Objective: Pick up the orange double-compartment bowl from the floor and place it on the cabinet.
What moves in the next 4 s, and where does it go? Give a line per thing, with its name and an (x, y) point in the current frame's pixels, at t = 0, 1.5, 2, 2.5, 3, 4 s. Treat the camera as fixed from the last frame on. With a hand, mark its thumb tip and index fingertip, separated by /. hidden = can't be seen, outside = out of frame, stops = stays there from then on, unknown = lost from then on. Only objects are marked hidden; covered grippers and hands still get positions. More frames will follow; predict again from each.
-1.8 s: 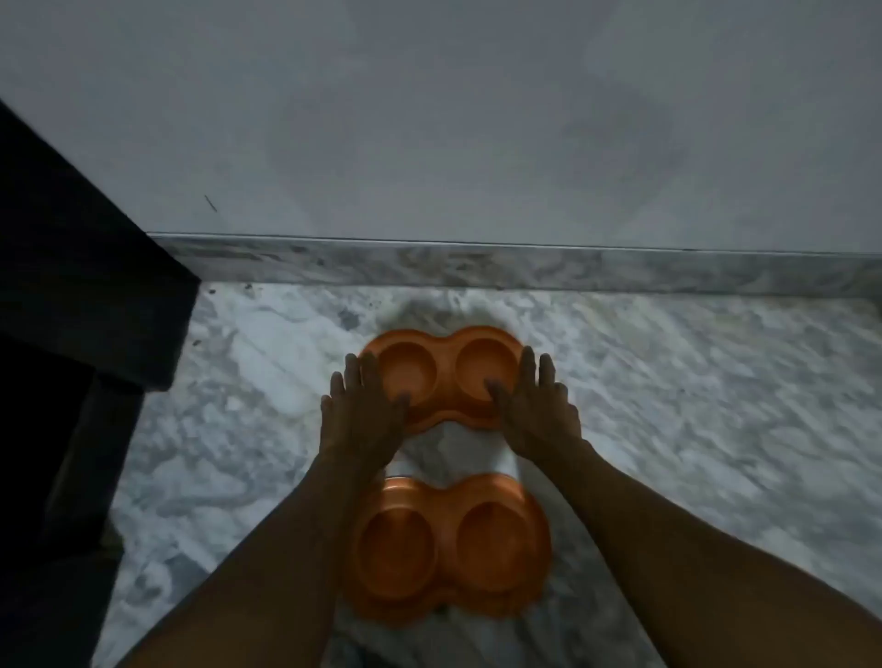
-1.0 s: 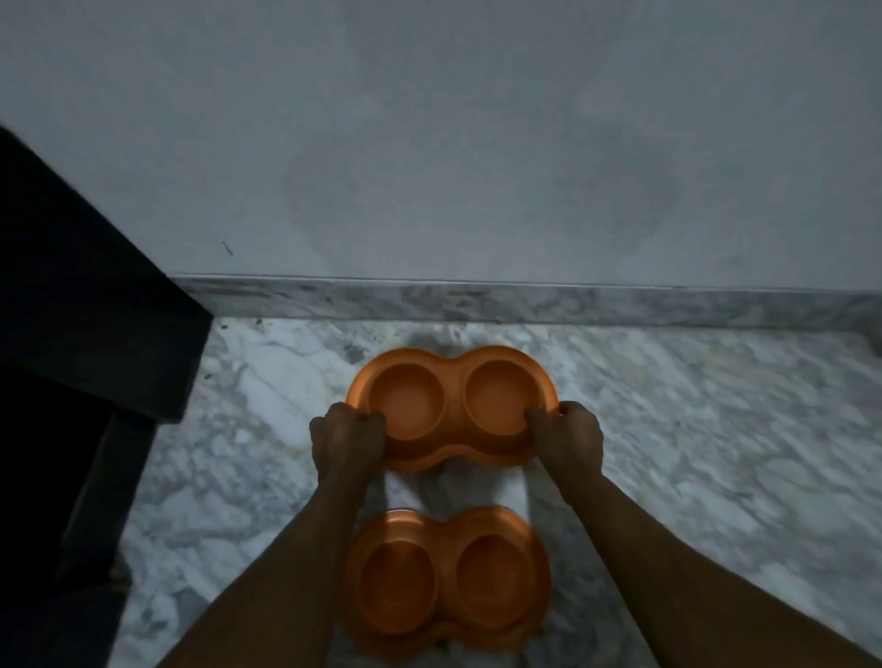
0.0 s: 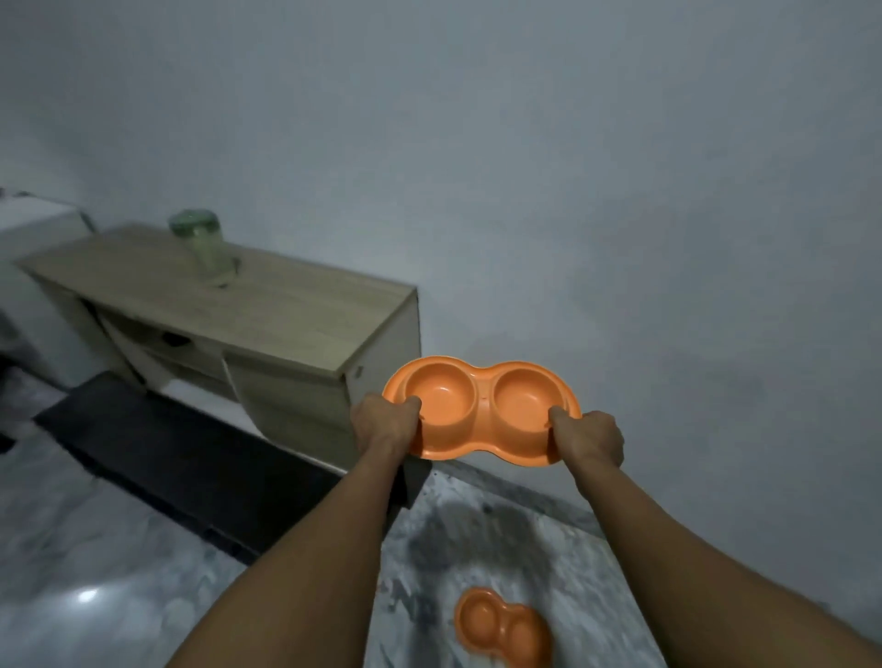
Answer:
orange double-compartment bowl: (482, 409) (21, 276) (85, 244) (133, 254) (154, 263) (162, 261)
left hand: (412, 395)/(393, 406) outside (26, 232)/(19, 245) (89, 234)/(88, 243) (114, 244)/(111, 255) (88, 251)/(86, 262)
right hand: (551, 408)/(561, 434) (74, 254)/(103, 272) (119, 235)/(126, 247) (151, 248)/(163, 265) (172, 259)/(183, 275) (147, 271)/(155, 282)

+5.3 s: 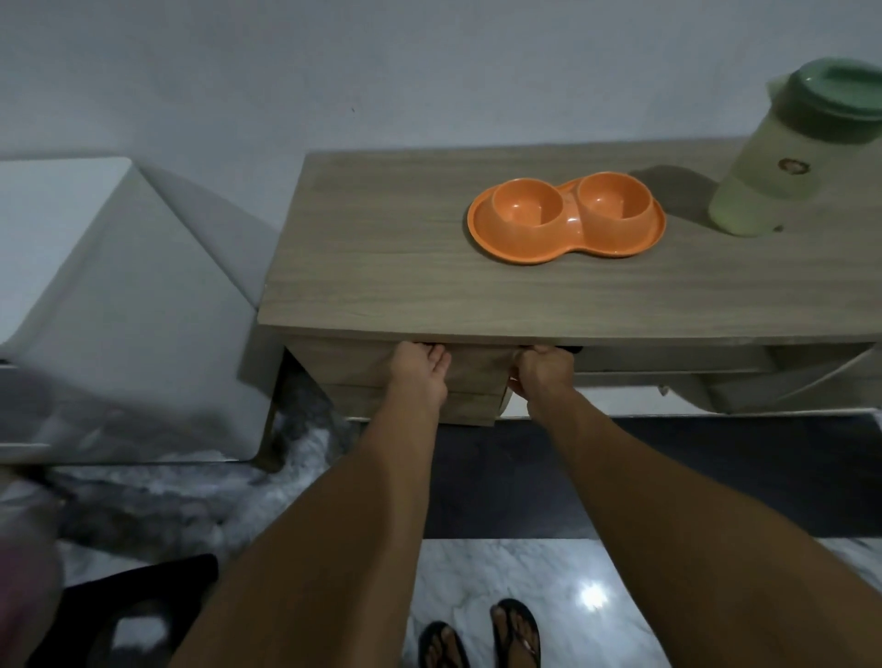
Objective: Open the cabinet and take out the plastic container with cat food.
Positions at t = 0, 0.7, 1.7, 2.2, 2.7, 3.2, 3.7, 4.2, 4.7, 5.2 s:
wooden cabinet door: (402, 381) (353, 459) (258, 458) (248, 468) stops
clear plastic cat food container: hidden hidden hidden hidden (412, 402) (412, 402) (414, 406) (415, 408) (419, 441) (379, 449)
clear lid with blue seal and sticker: hidden (399, 403) (399, 403) (399, 403) (399, 403) (399, 403) (409, 409) (410, 413) (412, 442) (354, 455)
left hand: (416, 356)/(421, 353) (365, 480)/(356, 469) (159, 590)/(124, 522) (290, 526)/(278, 453) (363, 486)/(363, 449) (373, 431)/(370, 410) (386, 425)/(388, 402) (392, 410)/(388, 394) (391, 440)/(390, 428) (323, 451)/(323, 430)
right hand: (514, 360)/(512, 354) (395, 446)/(370, 409) (253, 493)/(184, 446) (403, 499)/(384, 428) (430, 511)/(447, 450) (431, 427)/(447, 413) (431, 427)/(435, 414) (437, 413)/(446, 406) (451, 431)/(450, 444) (437, 442)/(431, 441)

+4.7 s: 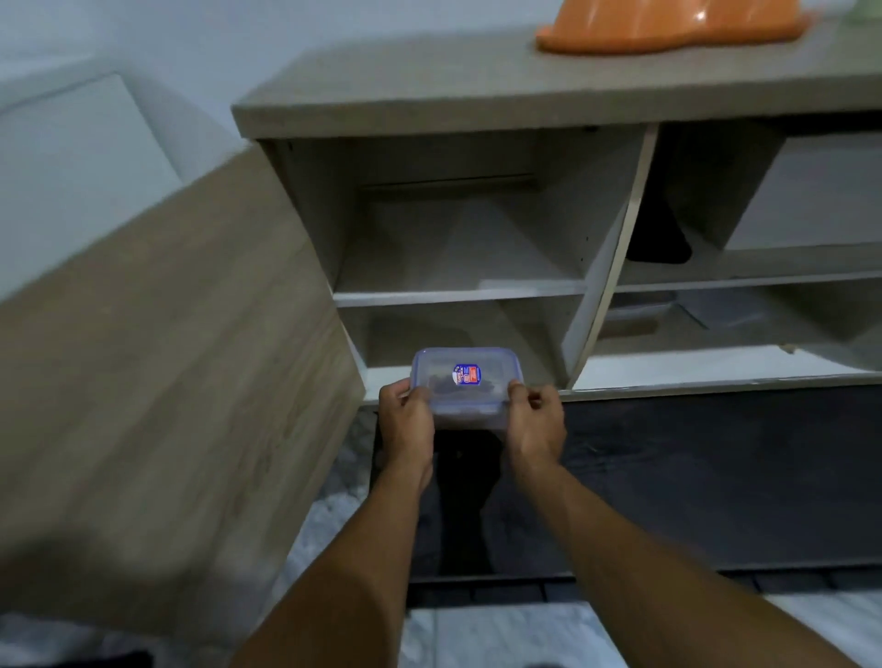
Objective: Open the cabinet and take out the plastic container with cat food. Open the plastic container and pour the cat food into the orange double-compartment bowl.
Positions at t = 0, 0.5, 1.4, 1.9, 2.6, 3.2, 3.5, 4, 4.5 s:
clear plastic cat food container: (467, 402) (450, 172) outside outside outside outside outside outside outside
clear lid with blue seal and sticker: (466, 375) (450, 151) outside outside (372, 6) (373, 15) (376, 16) (376, 31) (377, 27)
left hand: (428, 395)/(425, 381) (336, 178)/(337, 178) outside outside outside/(328, 13) (325, 4)/(311, 26) (331, 0)/(315, 29) (327, 29)/(320, 19) (329, 29)/(327, 41)
right hand: (516, 381)/(516, 401) (590, 131)/(566, 161) outside outside outside/(424, 19) (410, 10)/(430, 16) outside outside/(378, 22) outside

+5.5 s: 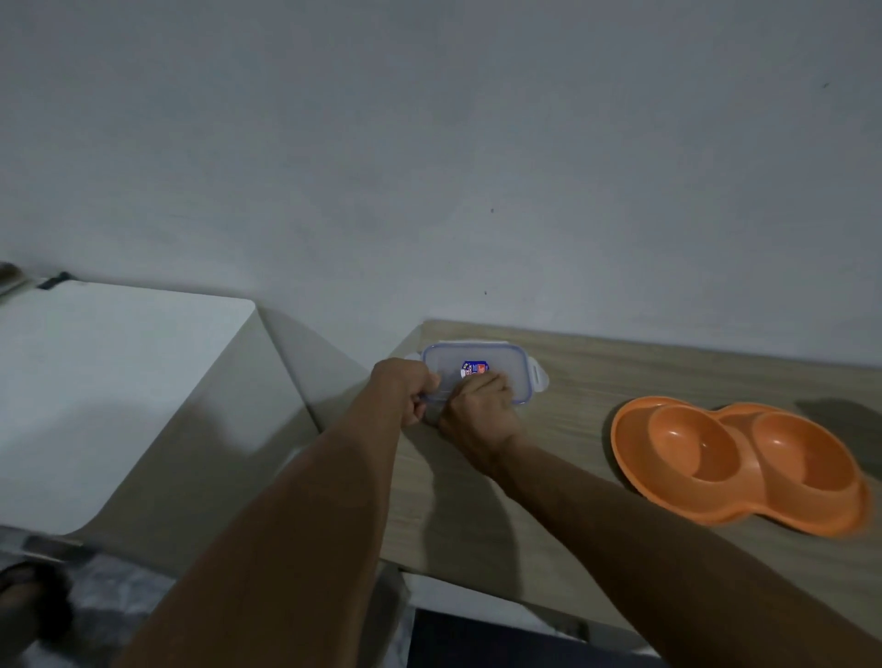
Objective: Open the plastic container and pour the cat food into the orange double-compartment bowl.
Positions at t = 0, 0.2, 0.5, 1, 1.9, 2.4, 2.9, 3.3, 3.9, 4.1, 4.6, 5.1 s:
clear plastic cat food container: (471, 394) (460, 401) (473, 397) (477, 395) (477, 395) (477, 395) (472, 388) (473, 379) (670, 352) (772, 367) (804, 404) (811, 416)
clear lid with blue seal and sticker: (475, 370) (475, 371) (475, 372) (476, 369) (482, 504) stops
left hand: (438, 388)/(432, 384) (435, 388)/(433, 383) (439, 387)/(431, 380) (429, 374)/(413, 374) (412, 496)/(404, 513) (390, 493)/(384, 487) (422, 384)/(411, 391) (431, 381)/(411, 380) (601, 348)/(588, 352) (689, 372)/(672, 373) (688, 416)/(699, 422) (688, 521)/(635, 465)
right hand: (469, 444)/(497, 424) (478, 391)/(475, 390) (502, 385)/(518, 366) (521, 370)/(540, 377) (544, 501)/(552, 511) (558, 495)/(571, 494) (523, 383)/(533, 401) (524, 397)/(527, 404) (716, 315)/(702, 353) (793, 335)/(776, 361) (818, 380)/(806, 404) (825, 389)/(814, 398)

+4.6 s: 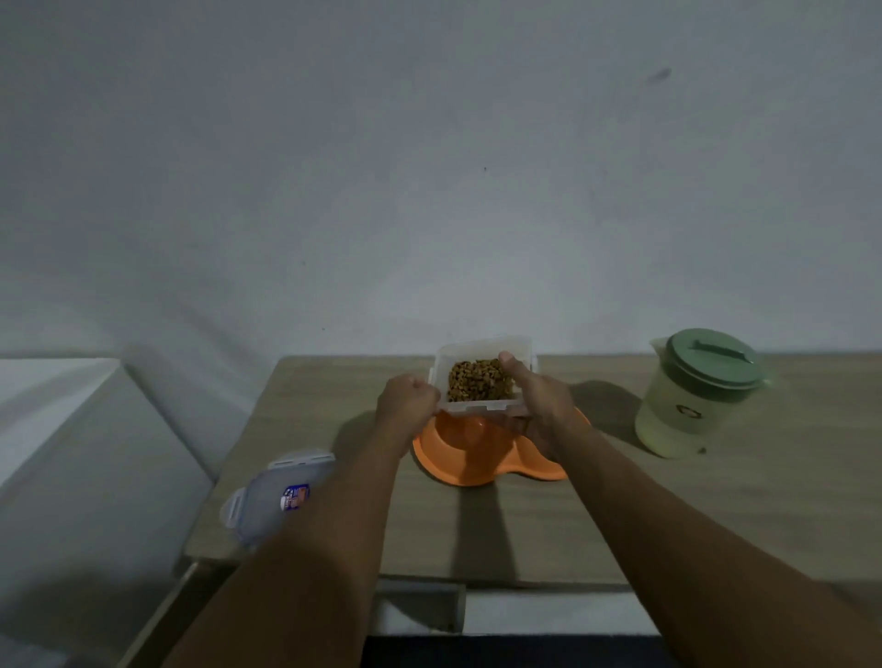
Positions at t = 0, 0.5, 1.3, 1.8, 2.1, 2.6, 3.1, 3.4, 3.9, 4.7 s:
clear plastic cat food container: (482, 376) (488, 384) (501, 382) (505, 377) (509, 373) (511, 373) (511, 370) (509, 372) (519, 371) (422, 385)
left hand: (429, 398)/(434, 401) (452, 483)/(426, 449) (449, 478)/(419, 445) (447, 477)/(419, 445) (447, 477)/(419, 444) (445, 477)/(419, 445) (445, 477)/(418, 446) (446, 477)/(420, 446) (450, 479)/(423, 447) (380, 368)/(379, 377)
right hand: (496, 359)/(503, 379) (488, 363)/(515, 374) (499, 365)/(531, 366) (500, 359)/(542, 360) (499, 355)/(545, 352) (502, 356)/(551, 354) (503, 351)/(549, 354) (500, 352)/(550, 352) (519, 352)/(562, 363) (467, 361)/(461, 385)

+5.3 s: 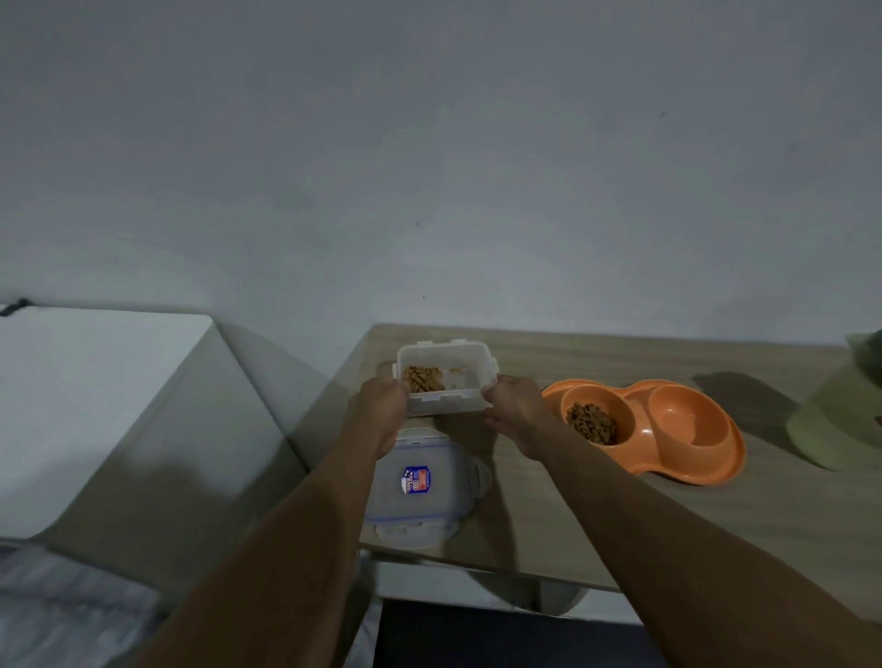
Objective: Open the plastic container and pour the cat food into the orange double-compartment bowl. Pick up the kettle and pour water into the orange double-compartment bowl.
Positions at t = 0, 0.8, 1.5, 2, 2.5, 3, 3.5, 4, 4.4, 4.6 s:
green-lidded plastic pitcher: (843, 410) (843, 410) (843, 410) (868, 399) (843, 392) (826, 386) (820, 422) (815, 414) (823, 404) (823, 402)
left hand: (406, 392)/(410, 388) (465, 325)/(452, 310) (877, 344)/(807, 331) outside (864, 339)/outside (808, 442)/(802, 406) (830, 501)/(835, 452) (831, 473)/(835, 442) (857, 474)/outside (866, 461)/outside
right hand: (487, 397)/(477, 396) (605, 361)/(624, 361) outside outside outside outside (879, 340)/outside (855, 331)/(853, 348) (846, 321)/(848, 339) (846, 320)/(847, 337)

